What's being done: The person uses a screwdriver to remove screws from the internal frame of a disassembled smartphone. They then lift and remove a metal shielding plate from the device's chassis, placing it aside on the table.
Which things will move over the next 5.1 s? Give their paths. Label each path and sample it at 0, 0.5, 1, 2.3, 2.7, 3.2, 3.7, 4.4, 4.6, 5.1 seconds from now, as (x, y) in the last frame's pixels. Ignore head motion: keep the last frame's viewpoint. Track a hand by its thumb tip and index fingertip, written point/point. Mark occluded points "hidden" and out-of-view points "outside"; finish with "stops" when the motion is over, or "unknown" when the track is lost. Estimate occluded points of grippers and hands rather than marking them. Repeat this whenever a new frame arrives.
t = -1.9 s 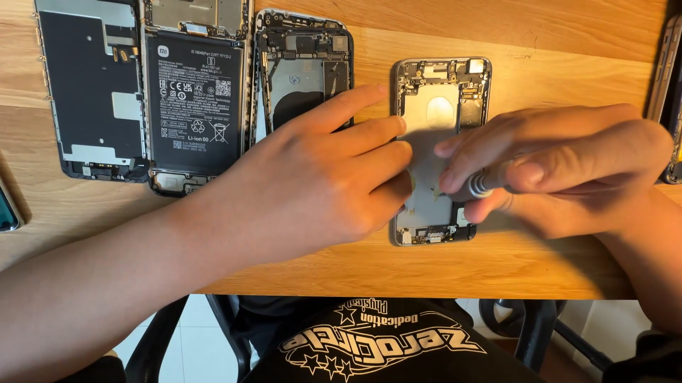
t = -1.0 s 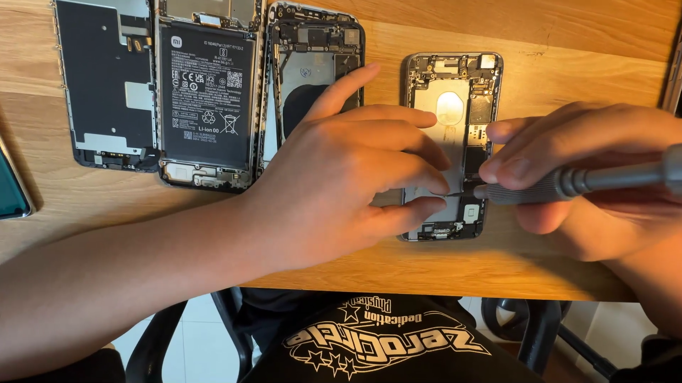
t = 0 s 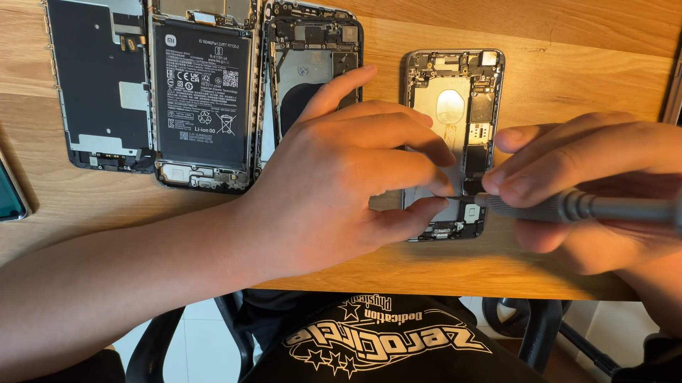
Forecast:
silver precision screwdriver: (573, 206) (570, 206) (583, 193) (554, 32) (554, 31) (566, 35) (523, 62) (513, 60) (511, 60) (505, 65)
silver phone chassis with yellow glue marks: (453, 145) (453, 145) (453, 145) (452, 144) (453, 143) (455, 147) (461, 168) stops
left hand: (441, 200)/(441, 198) (446, 199)/(446, 197) (436, 181)/(426, 173) (403, 152)/(390, 163) (400, 152)/(389, 161) (403, 158)/(390, 168) (410, 153)/(399, 180) stops
right hand: (526, 236)/(517, 188) (521, 233)/(513, 188) (533, 222)/(529, 175) (509, 46)/outside (506, 43)/outside (513, 46)/outside (495, 59)/(615, 1) (473, 68)/(589, 14) (477, 66)/(587, 16) (516, 58)/(572, 26)

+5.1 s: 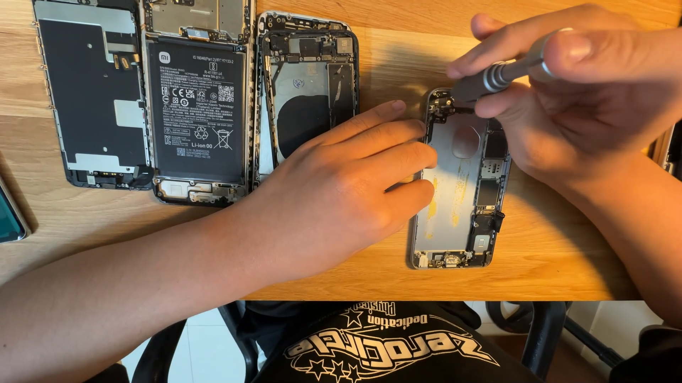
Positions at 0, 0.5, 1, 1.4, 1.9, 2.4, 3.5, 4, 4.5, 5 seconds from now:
silver precision screwdriver: (501, 74) (575, 37) (584, 90) (596, 130) (599, 147) (599, 150) (605, 57) (521, 66) (513, 71) (502, 104)
left hand: (410, 165)/(397, 193) (430, 183)/(431, 174) (455, 179)/(446, 167) (459, 185)/(460, 169) (459, 176)/(449, 170) (456, 178)/(445, 175) (417, 153)/(424, 166) (418, 164)/(405, 186) (412, 156)/(397, 188) (411, 159)/(400, 192)
right hand: (511, 65)/(567, 38) (555, 63)/(548, 50) (549, 126)/(534, 101) (562, 166)/(532, 131) (562, 173)/(541, 136) (562, 173)/(541, 139) (558, 73)/(543, 60) (484, 86)/(569, 5) (477, 92)/(585, 21) (452, 138)/(562, 93)

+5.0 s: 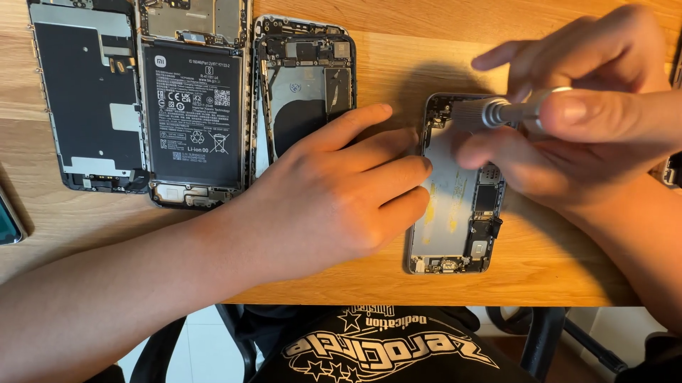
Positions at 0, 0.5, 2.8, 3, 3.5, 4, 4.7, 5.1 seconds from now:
silver precision screwdriver: (499, 113) (506, 98) outside outside (540, 202) (479, 186) (539, 245) outside
silver phone chassis with yellow glue marks: (458, 183) (463, 185) (546, 378) stops
opened phone with yellow-edged battery: (673, 170) (673, 170) outside outside (495, 179) (449, 169) (445, 183) (458, 191)
right hand: (449, 146)/(558, 105) (392, 78)/(518, 48) (656, 97)/outside (665, 89)/outside (461, 232)/(556, 205) (396, 199)/(506, 217) (481, 241)/(544, 222) (653, 164)/outside

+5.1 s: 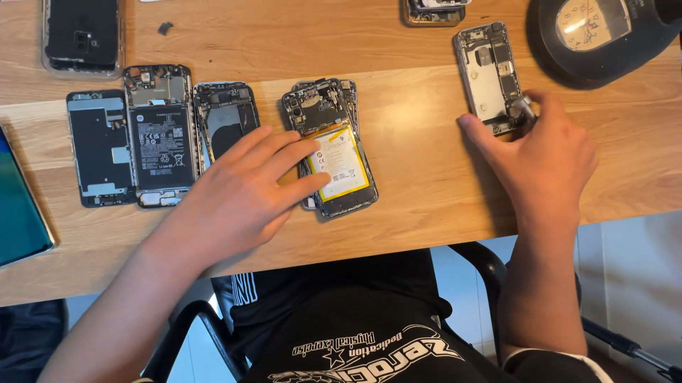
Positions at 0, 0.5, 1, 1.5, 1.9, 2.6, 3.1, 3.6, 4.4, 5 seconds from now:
silver precision screwdriver: (524, 110) (519, 122) (430, 163) (406, 158) (448, 156) (470, 165) (624, 187) (577, 187) (381, 179) (472, 146)
silver phone chassis with yellow glue marks: (347, 98) (347, 101) (335, 97) (315, 96) (319, 107) (321, 139) (419, 124) stops
opened phone with yellow-edged battery: (330, 151) (330, 150) (317, 148) (298, 146) (302, 144) (339, 140) (444, 126) (466, 116) (466, 116) (469, 110)
small silver phone chassis: (489, 79) (484, 89) (398, 137) (369, 137) (407, 141) (433, 139) (580, 127) (514, 124) (305, 165) (308, 169)
left hand: (289, 202)/(320, 178) (319, 220)/(375, 194) (358, 201)/(364, 174) (339, 190)/(355, 167) (319, 226)/(335, 97) (353, 221)/(373, 99) (447, 201)/(458, 85) (461, 221)/(482, 109) (317, 214)/(335, 180) (331, 214)/(326, 209)
right hand: (468, 120)/(530, 97) (466, 130)/(516, 109) (389, 169)/(441, 147) (366, 165)/(423, 148) (399, 177)/(462, 158) (433, 170)/(480, 145) (558, 175)/(608, 152) (506, 183)/(553, 148) (345, 179)/(382, 165) (433, 154)/(464, 133)

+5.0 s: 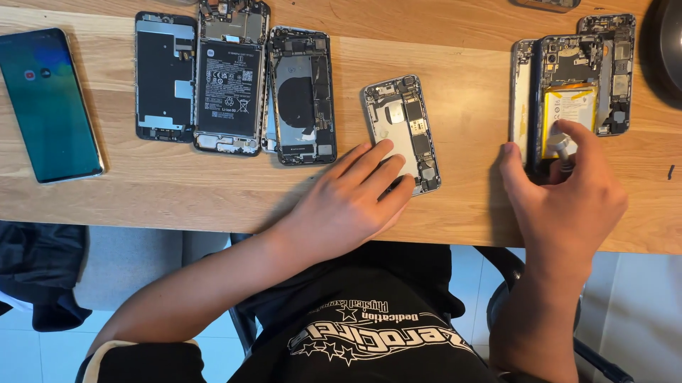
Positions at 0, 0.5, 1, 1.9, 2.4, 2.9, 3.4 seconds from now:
silver precision screwdriver: (563, 147) (586, 174) (491, 223) (466, 41) (438, 52) (441, 36) (430, 40)
opened phone with yellow-edged battery: (567, 106) (577, 96) stops
small silver phone chassis: (402, 136) (412, 119) (412, 119) (411, 106) (399, 106) (405, 108) (405, 110)
left hand: (404, 190)/(402, 184) (446, 227)/(455, 187) (446, 240)/(453, 225) (394, 159)/(417, 161) (392, 150)/(405, 160) (387, 152)/(412, 163) (388, 155)/(411, 165)
right hand: (512, 148)/(556, 131) (575, 178)/(554, 180) (469, 240)/(548, 204) (452, 48)/(501, 18) (428, 58)/(472, 32) (429, 46)/(471, 13) (417, 50)/(460, 22)

